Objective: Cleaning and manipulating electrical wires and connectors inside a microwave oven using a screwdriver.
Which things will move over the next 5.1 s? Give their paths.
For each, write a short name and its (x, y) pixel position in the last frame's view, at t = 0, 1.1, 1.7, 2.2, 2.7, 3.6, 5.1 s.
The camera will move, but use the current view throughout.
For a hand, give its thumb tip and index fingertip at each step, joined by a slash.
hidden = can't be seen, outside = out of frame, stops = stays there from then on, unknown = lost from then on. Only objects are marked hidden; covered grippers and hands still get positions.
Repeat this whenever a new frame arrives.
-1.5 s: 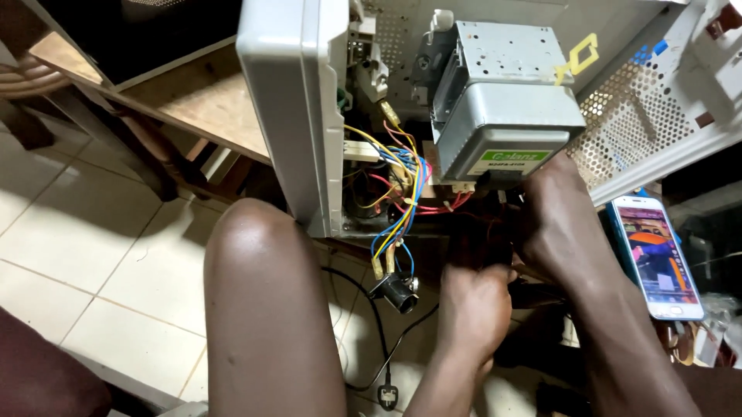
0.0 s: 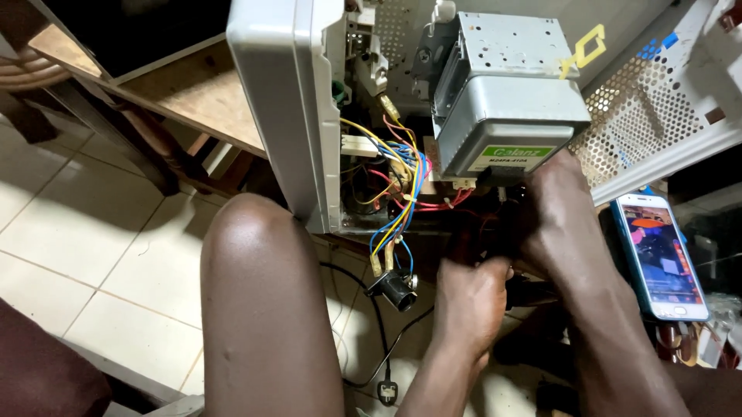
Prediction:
yellow-handled screwdriver: hidden (577, 260) (690, 264) (694, 270) (678, 265) (612, 263) (636, 278)
left hand: (500, 265)/(509, 224) (527, 264)/(529, 223) (541, 270)/(534, 243) (535, 267)/(526, 239) (535, 270)/(528, 241) (552, 275)/(537, 243) (545, 276)/(533, 250)
right hand: (503, 212)/(499, 167) (598, 279)/(618, 263) (689, 294)/(711, 282) (722, 304)/(741, 280) (692, 297)/(716, 275) (619, 297)/(633, 279) (647, 312)/(659, 297)

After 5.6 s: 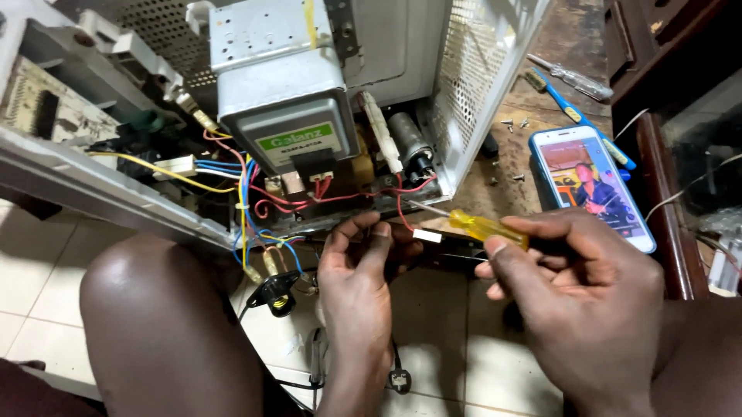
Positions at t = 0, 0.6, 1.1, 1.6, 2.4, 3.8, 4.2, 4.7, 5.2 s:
yellow-handled screwdriver: (468, 222) (470, 226) (470, 224) (504, 221) (434, 231) (407, 225) (373, 247) (395, 243) (394, 239)
left hand: (382, 233)/(376, 218) (378, 216)/(365, 205) (363, 214)/(359, 210) (364, 231)/(367, 207) (365, 233)/(357, 213) (352, 225)/(346, 207) (355, 225)/(345, 202) (374, 230)/(364, 199) (358, 228)/(353, 204)
right hand: (500, 254)/(508, 232) (516, 247)/(518, 230) (516, 246)/(531, 230) (557, 240)/(559, 206) (464, 269)/(480, 236) (434, 282)/(425, 231) (396, 280)/(395, 263) (443, 295)/(416, 257) (435, 296)/(417, 258)

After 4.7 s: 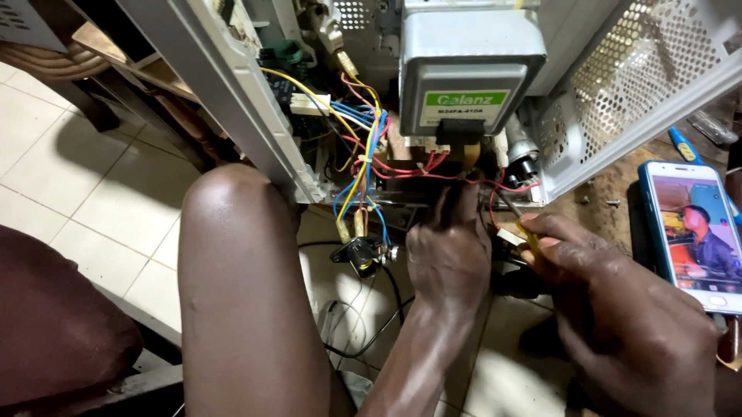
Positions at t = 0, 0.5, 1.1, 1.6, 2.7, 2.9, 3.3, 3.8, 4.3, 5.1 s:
yellow-handled screwdriver: (525, 232) (528, 227) (521, 228) (551, 237) (522, 199) stops
left hand: (475, 215)/(473, 181) (476, 207)/(481, 181) (472, 215)/(486, 183) (474, 210)/(485, 182) (482, 217)/(480, 190) (483, 224)/(478, 191) (475, 235)/(481, 194) (478, 213)/(481, 180) (481, 215)/(484, 184) (479, 201)/(480, 178)
right hand: (566, 298)/(556, 252) (557, 297)/(560, 253) (538, 274)/(540, 254) (571, 293)/(585, 271) (520, 212)/(519, 158) (511, 194)/(515, 166) (510, 198)/(513, 165) (507, 193)/(514, 168) (503, 195)/(514, 172) (508, 197)/(517, 177)

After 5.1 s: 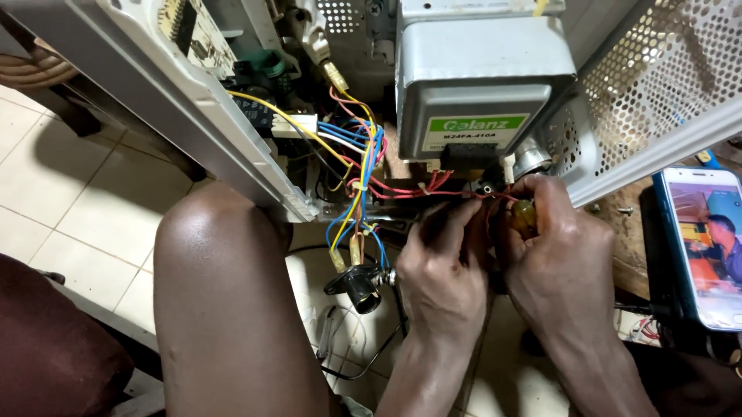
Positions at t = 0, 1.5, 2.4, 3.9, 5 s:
left hand: (474, 222)/(476, 198) (484, 207)/(484, 198) (482, 209)/(497, 195) (457, 229)/(478, 202) (478, 210)/(474, 203)
right hand: (506, 215)/(516, 193) (516, 220)/(518, 186) (528, 235)/(526, 195) (517, 227)/(518, 202) (515, 229)/(518, 195)

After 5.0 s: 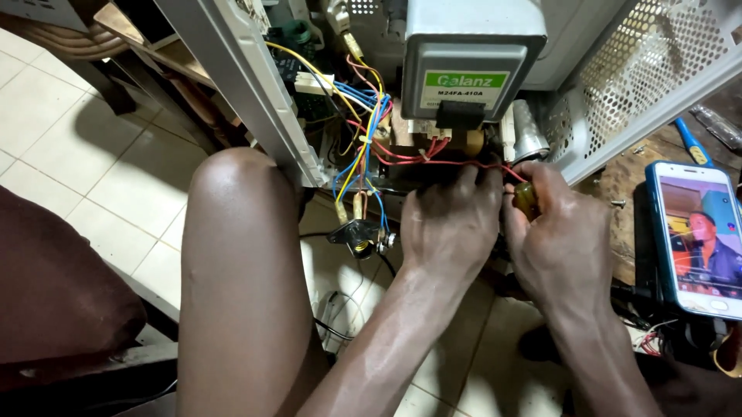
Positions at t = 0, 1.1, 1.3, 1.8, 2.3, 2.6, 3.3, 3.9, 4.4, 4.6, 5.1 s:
left hand: (482, 183)/(479, 176) (479, 192)/(483, 173) (488, 189)/(490, 167) (483, 193)/(488, 164) (482, 194)/(488, 169) (483, 192)/(487, 169) (482, 185)/(489, 164) (482, 180)/(490, 167) (483, 189)/(490, 178) (482, 191)/(489, 177) (474, 212)/(479, 177)

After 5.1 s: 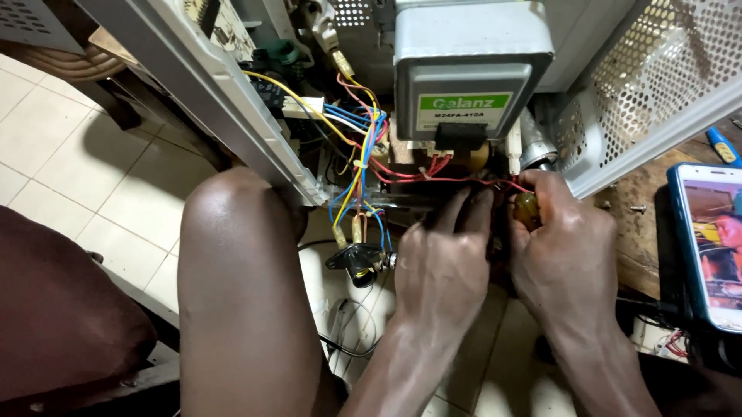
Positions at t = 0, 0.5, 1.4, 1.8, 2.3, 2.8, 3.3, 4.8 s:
left hand: (474, 230)/(478, 192) (470, 219)/(473, 199) (475, 231)/(479, 219) (478, 229)/(482, 216) (474, 235)/(475, 226) (475, 247)/(476, 233) (490, 263)/(486, 275) (495, 279)/(494, 290)
right hand: (521, 220)/(523, 175) (512, 208)/(516, 173) (520, 206)/(544, 137) (520, 205)/(539, 147) (523, 212)/(538, 149) (520, 216)/(538, 143) (516, 200)/(540, 148) unknown

